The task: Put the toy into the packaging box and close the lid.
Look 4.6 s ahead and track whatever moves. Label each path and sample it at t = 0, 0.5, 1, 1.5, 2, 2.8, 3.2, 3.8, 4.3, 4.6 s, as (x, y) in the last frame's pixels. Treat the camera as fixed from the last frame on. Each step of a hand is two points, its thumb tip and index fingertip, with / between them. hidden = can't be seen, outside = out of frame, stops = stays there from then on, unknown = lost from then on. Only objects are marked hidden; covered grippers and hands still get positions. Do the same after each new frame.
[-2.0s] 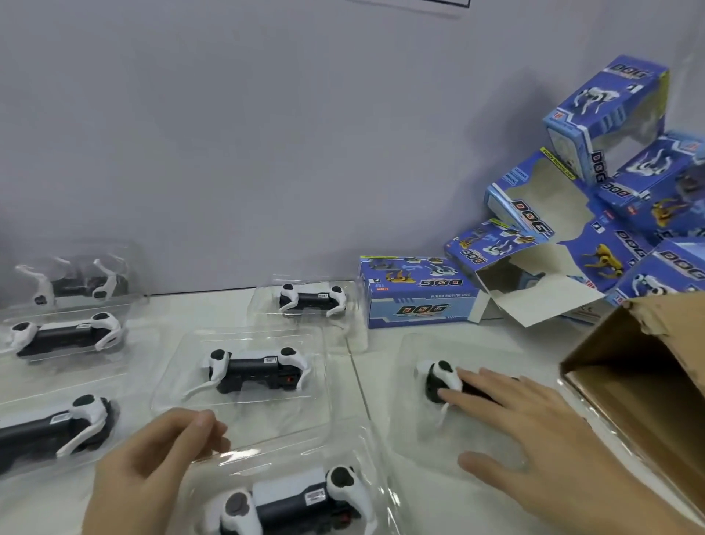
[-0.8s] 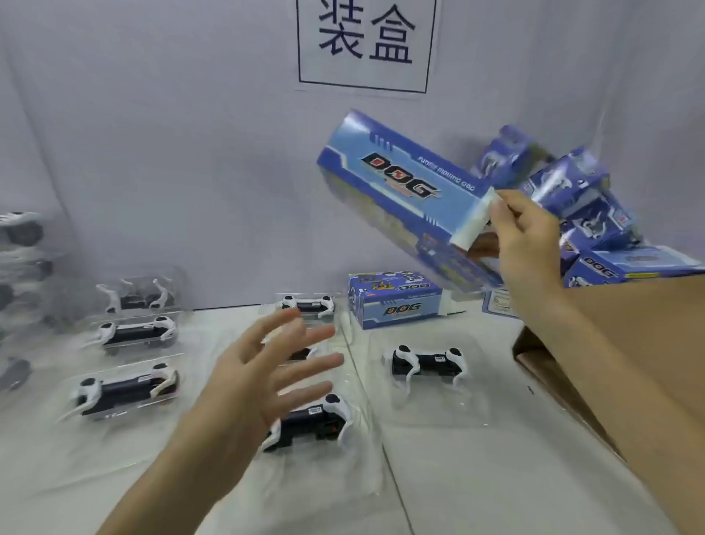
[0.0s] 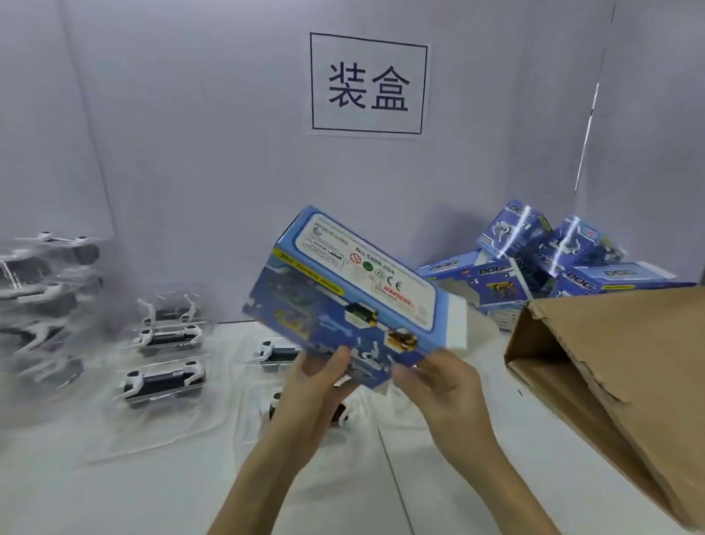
blue DOG packaging box: (352, 298) (301, 313) (273, 326) (271, 332) (300, 334) (289, 334) (316, 339) (410, 339) (428, 420) (437, 427)
robot dog toy in clear tray: (428, 371) (428, 371) (443, 400) (452, 387) (398, 374) (355, 362) (348, 347) (458, 322) (425, 358) (430, 365)
left hand: (351, 345)/(345, 326) (263, 319)/(303, 303) (245, 322)/(293, 306) (234, 329)/(290, 311) (256, 337)/(293, 320) (252, 330)/(289, 318) (285, 332)/(330, 319) (340, 376)/(398, 364) (371, 380)/(365, 338) (419, 396)/(398, 329)
right hand: (391, 367)/(386, 366) (372, 394)/(366, 377) (431, 451)/(440, 398) (455, 438)/(433, 356) (378, 420)/(374, 339) (379, 449)/(358, 339) (350, 363)/(415, 296) (461, 312)/(493, 279) (469, 336)/(474, 312) (474, 347)/(464, 326)

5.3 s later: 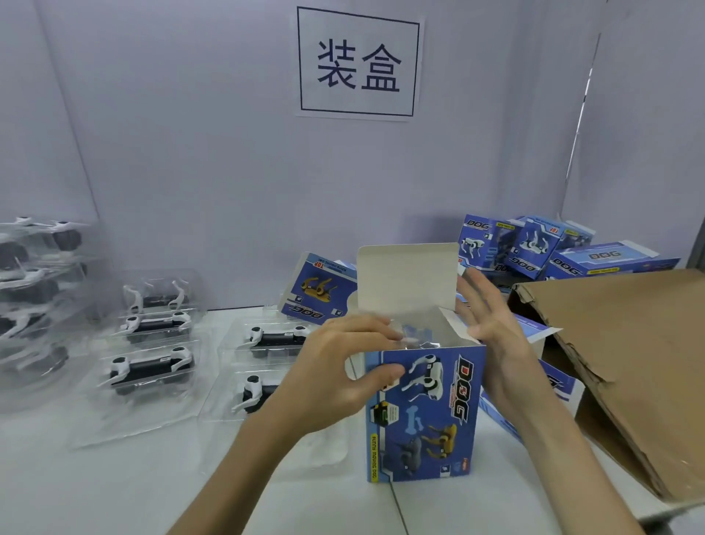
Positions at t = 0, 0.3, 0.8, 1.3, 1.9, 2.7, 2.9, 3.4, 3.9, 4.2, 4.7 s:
blue DOG packaging box: (421, 403) (417, 406) (413, 403) (415, 403) (416, 404) (417, 405) (416, 405) (408, 409) (401, 406) (418, 401) (424, 341)
robot dog toy in clear tray: (415, 334) hidden hidden hidden hidden hidden hidden hidden hidden hidden (425, 316)
left hand: (400, 361)/(403, 341) (386, 361)/(401, 337) (381, 373)/(389, 354) (378, 379)/(374, 340) (379, 386)/(381, 342) (423, 365)/(434, 340) (424, 369)/(438, 342) (408, 357)/(403, 340) (419, 354)/(408, 340) (404, 367)/(371, 302) (417, 408)/(435, 363)
right hand: (459, 334)/(459, 269) (463, 344)/(448, 335) (432, 354)/(436, 347) (420, 339)/(403, 321) (408, 340)/(392, 331) (441, 334)/(439, 336) (431, 343)/(432, 346) (429, 366)/(433, 353) (435, 368)/(431, 355) (464, 355)/(466, 343) (496, 325)/(450, 340)

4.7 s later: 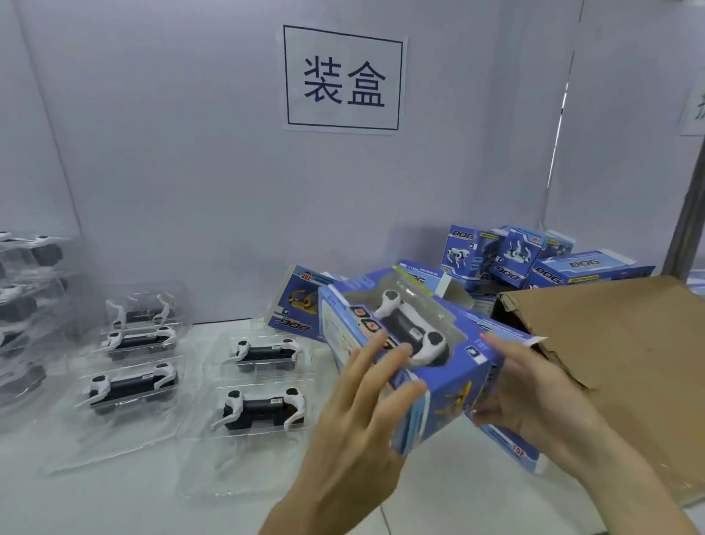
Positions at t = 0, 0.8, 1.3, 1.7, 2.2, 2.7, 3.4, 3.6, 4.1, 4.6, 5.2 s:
blue DOG packaging box: (509, 381) (509, 381) (500, 369) (395, 316) (431, 319) (351, 359) (258, 347) (247, 353) (251, 355) (289, 347) (347, 382)
robot dog toy in clear tray: (262, 411) (262, 411) (269, 423) (310, 412) (377, 405) (388, 414) (400, 424) (418, 408) (377, 383) (399, 329) (394, 346)
left hand: (404, 421)/(420, 376) (296, 413)/(295, 399) (323, 443)/(328, 430) (386, 415)/(387, 413) (417, 397)/(420, 384) (338, 384)/(360, 383) (205, 382)/(288, 362) (201, 379)/(279, 362) (224, 376)/(295, 366) (287, 386)/(348, 384) unknown
right hand: (480, 337)/(436, 352) (547, 366)/(568, 355) (567, 376)/(584, 352) (478, 321)/(485, 295) (498, 341)/(510, 310) (452, 358)/(444, 338) (402, 481)/(408, 389) (421, 441)/(422, 401) (364, 469)/(360, 420) (366, 404)/(428, 317) (466, 369)/(477, 316)

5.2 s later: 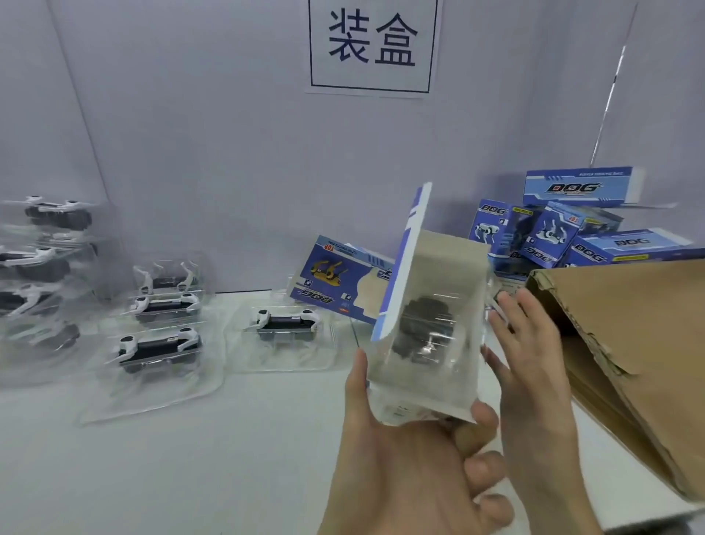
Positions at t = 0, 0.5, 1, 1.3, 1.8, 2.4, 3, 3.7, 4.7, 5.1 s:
blue DOG packaging box: (374, 353) (426, 386) (417, 394) (408, 407) (413, 413) (412, 412) (414, 409) (411, 408) (403, 414) (402, 417)
robot dog toy in clear tray: (420, 317) (416, 329) (406, 331) (407, 332) (408, 333) (409, 335) (405, 336) hidden hidden hidden
right hand: (500, 344)/(513, 289) (445, 369)/(463, 356) (537, 272)/(494, 255) (391, 332)/(353, 316) (393, 323)/(400, 366) (429, 310)/(419, 332) (462, 294)/(430, 309) (455, 312)/(447, 329) (400, 345)/(373, 318) (398, 342)/(366, 320)

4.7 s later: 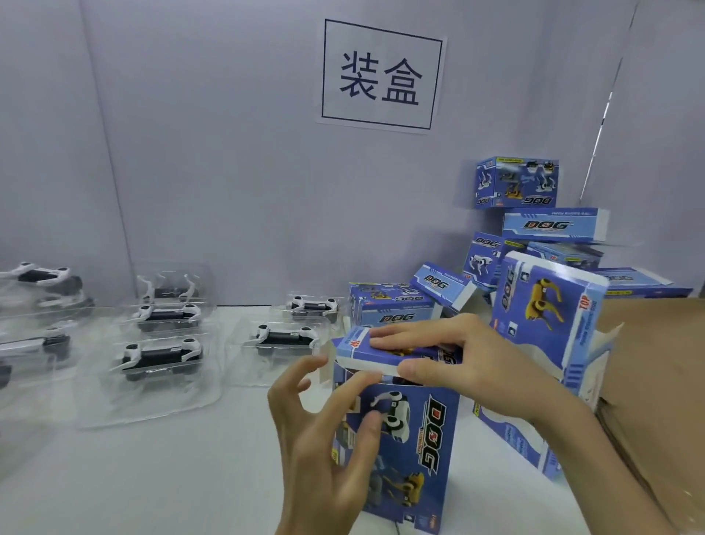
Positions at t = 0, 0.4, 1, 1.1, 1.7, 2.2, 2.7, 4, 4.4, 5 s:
blue DOG packaging box: (397, 430) (395, 433) (389, 432) (392, 432) (408, 435) (409, 432) (397, 433) (413, 449) hidden hidden
left hand: (372, 411)/(373, 372) (363, 383)/(353, 353) (354, 384)/(347, 359) (358, 384)/(357, 355) (407, 399)/(419, 376) (412, 393)/(423, 376) (385, 371)/(382, 359) (436, 486)/(453, 452) unknown
right hand: (396, 365)/(372, 338) (394, 362)/(365, 340) (362, 343)/(361, 347) (377, 356)/(356, 350) (430, 369)/(429, 367) (427, 396)/(424, 372) (431, 385)/(426, 378) (520, 399)/(510, 388) unknown

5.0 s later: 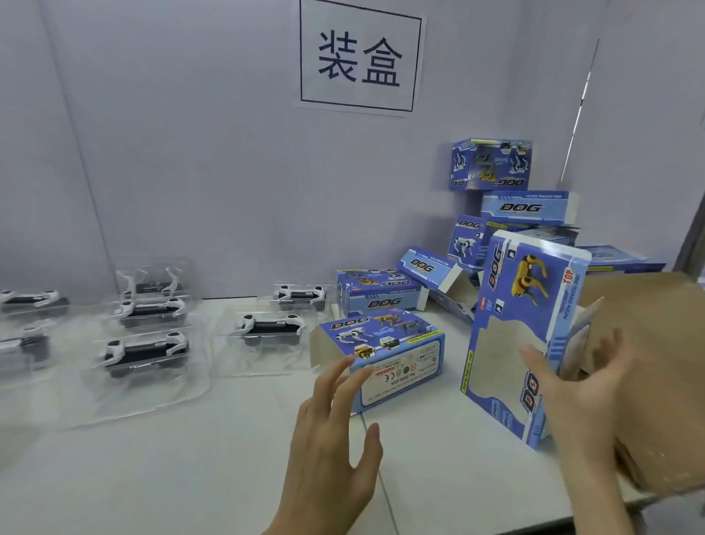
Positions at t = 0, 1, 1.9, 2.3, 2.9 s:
blue DOG packaging box: (527, 336) (469, 406) (378, 400) (344, 384) (307, 416)
left hand: (376, 428)/(372, 362) (355, 364)/(355, 352) (370, 465)/(344, 336) (348, 438)/(316, 334) (298, 462)/(294, 355)
right hand: (543, 359)/(622, 337) (503, 388)/(500, 364) (422, 389)/(437, 346) (369, 403)/(383, 334) (355, 305)/(323, 302)

